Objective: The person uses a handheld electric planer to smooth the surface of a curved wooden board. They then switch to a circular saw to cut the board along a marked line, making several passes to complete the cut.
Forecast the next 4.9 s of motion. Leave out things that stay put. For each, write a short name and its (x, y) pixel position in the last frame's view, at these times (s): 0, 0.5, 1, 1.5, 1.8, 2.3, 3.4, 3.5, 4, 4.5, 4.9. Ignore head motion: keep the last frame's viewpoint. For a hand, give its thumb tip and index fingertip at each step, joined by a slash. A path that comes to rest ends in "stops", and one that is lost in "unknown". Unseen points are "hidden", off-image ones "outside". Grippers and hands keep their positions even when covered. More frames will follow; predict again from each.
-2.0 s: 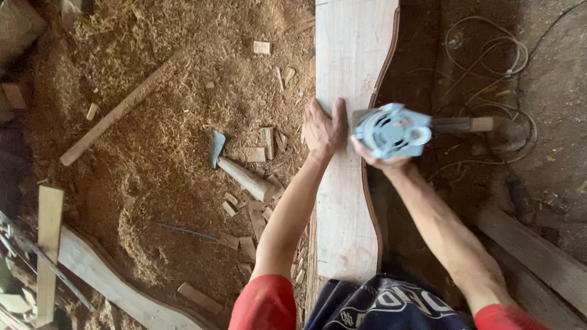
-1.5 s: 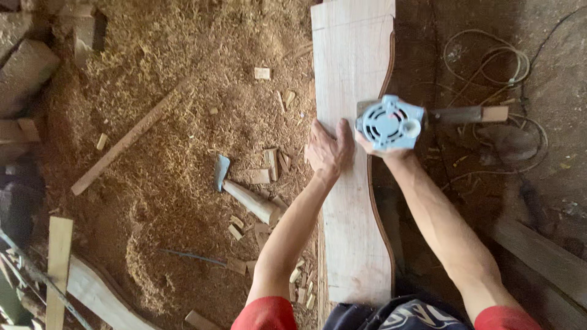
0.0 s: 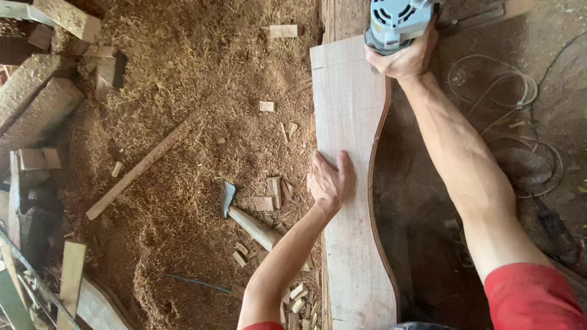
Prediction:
light blue handheld electric router: (400, 22) (453, 79) (486, 268) (485, 329) outside outside outside outside outside outside (387, 312)
curved pale wooden board: (349, 183) (349, 182) (327, 184) (327, 184) (328, 204) (343, 220) (356, 250) (356, 245) (354, 236) (352, 234) (352, 230)
left hand: (343, 153)/(314, 152) (347, 160)/(309, 150) (520, 266)/(512, 234) (461, 312)/(453, 285) (382, 315)/(329, 285) outside/(346, 295) (353, 257)/(328, 242) (346, 258)/(319, 243) (346, 267)/(325, 251) stops
right hand: (368, 44)/(408, 7) (410, 108)/(428, 87) (452, 272)/(458, 265) outside/(476, 309) outside outside outside outside outside (382, 329)/(399, 316) (374, 303)/(396, 294)

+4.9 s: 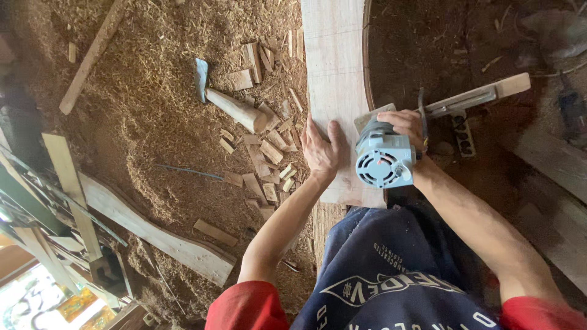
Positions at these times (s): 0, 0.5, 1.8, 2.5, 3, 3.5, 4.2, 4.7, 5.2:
light blue handheld electric router: (383, 156) (363, 95) (491, 162) (569, 169) (422, 227) (401, 206) (325, 177) (334, 150) (398, 3)
curved pale wooden board: (337, 78) (329, 71) (272, 50) (323, 81) (305, 146) (305, 146) (318, 113) (321, 103) (320, 115)
left hand: (335, 124)/(306, 114) (336, 126)/(306, 116) (401, 132)/(341, 106) (379, 200)/(336, 164) (422, 225)/(407, 199) (371, 190)/(354, 177) (301, 164)/(287, 159) stops
right hand: (368, 151)/(395, 134) (346, 80)/(368, 60) (469, 196)/(497, 144) (528, 191)/(552, 171) (411, 245)/(425, 190) (387, 231)/(409, 189) (310, 168)/(331, 161) (324, 137)/(349, 132) (367, 3)/outside

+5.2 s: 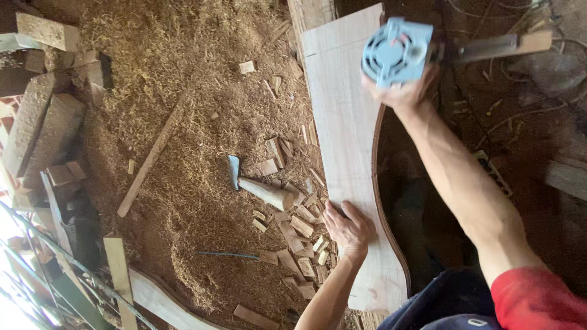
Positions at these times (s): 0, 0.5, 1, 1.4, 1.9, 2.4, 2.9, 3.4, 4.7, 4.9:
light blue handheld electric router: (397, 55) (411, 48) (443, 157) (425, 138) (447, 127) (378, 156) (314, 194) (312, 196) (471, 129) (460, 125)
curved pale wooden board: (349, 156) (343, 154) (309, 140) (297, 118) (307, 115) (238, 212) (221, 220) stops
curved pale wooden board: (167, 305) (167, 305) (167, 305) (167, 305) (167, 305) (167, 305) (244, 328) (228, 328) (272, 268) (278, 238)
left hand: (345, 202)/(329, 200) (339, 197)/(318, 193) (441, 129)/(436, 111) (355, 151)/(308, 148) (354, 160)/(307, 148) (260, 238)/(232, 266) (294, 313)/outside (300, 315)/(272, 329) (274, 240)/(255, 274) (295, 216)/(262, 230)
right hand: (374, 60)/(396, 45) (378, 78)/(403, 45) (432, 190)/(433, 157) (423, 170)/(425, 143) (447, 158)/(447, 140) (381, 180)/(375, 161) (322, 210)/(315, 198) (317, 216)/(311, 200) (456, 147)/(459, 132) (449, 149)/(451, 134)

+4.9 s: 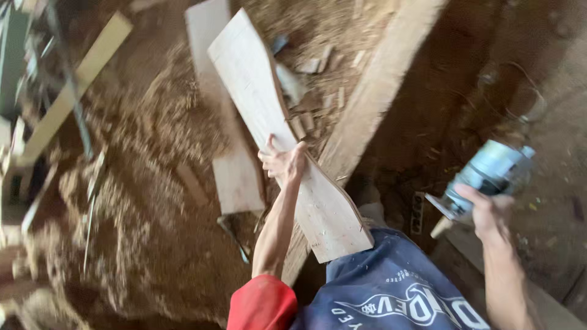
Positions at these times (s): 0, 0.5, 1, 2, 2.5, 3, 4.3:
light blue handheld electric router: (484, 179) (539, 178) (539, 184) (445, 209) (433, 210) (385, 222) (398, 200)
curved pale wooden board: (283, 147) (435, 103) (396, 146) (396, 146) (396, 146) (396, 147) (401, 131)
left hand: (302, 146)/(266, 135) (422, 123)/(409, 80) (437, 196)/(437, 210) (479, 198)/(474, 182) (417, 128)/(407, 108) (383, 122)/(369, 99) (383, 126)/(366, 107)
right hand: (461, 188)/(469, 181) (507, 183)/(515, 171) (536, 178)/(525, 170) (406, 217)/(446, 193) (396, 218)/(403, 206) (359, 218)/(383, 212) (391, 187)/(399, 180)

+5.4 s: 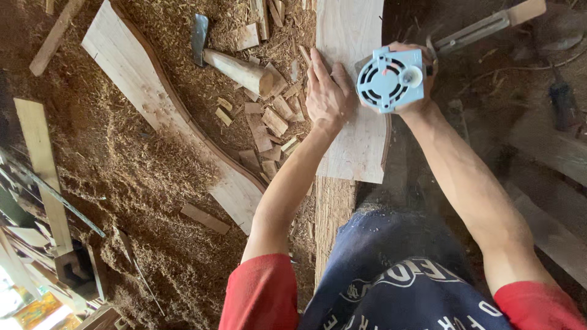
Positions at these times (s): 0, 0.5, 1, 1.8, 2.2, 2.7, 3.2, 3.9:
light blue handheld electric router: (391, 80) (424, 93) (396, 207) (411, 158) (404, 127) (396, 83) (395, 62) (409, 12)
curved pale wooden board: (349, 69) (357, 97) (366, 115) (371, 115) (363, 102) (365, 68) (375, 26) (374, 54)
left hand: (338, 62)/(309, 48) (341, 67)/(311, 51) (346, 69)/(314, 52) (349, 73)/(317, 56) (347, 72)/(316, 55) (350, 74)/(317, 56) (351, 76)/(318, 62) (354, 76)/(322, 61)
right hand: (368, 72)/(387, 48) (378, 126)/(401, 83) (375, 201)/(408, 187) (392, 149)/(415, 134) (386, 118)/(408, 98) (377, 82)/(402, 57) (371, 65)/(403, 40) (373, 28)/outside

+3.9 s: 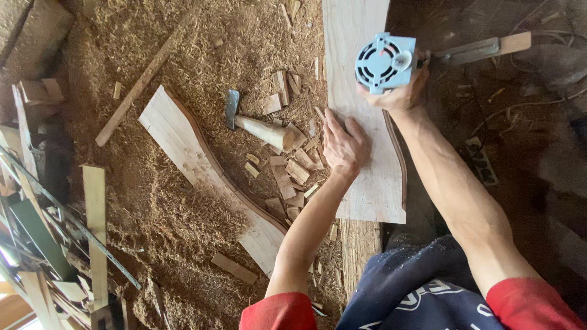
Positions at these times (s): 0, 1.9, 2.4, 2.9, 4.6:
light blue handheld electric router: (386, 63) hidden hidden outside outside
curved pale wooden board: (358, 96) (357, 72) (358, 70) (367, 64) (365, 40)
left hand: (350, 117)/(323, 108) (350, 118)/(321, 108) (354, 120)/(325, 110) (361, 116)/(332, 108) (363, 121)/(334, 112)

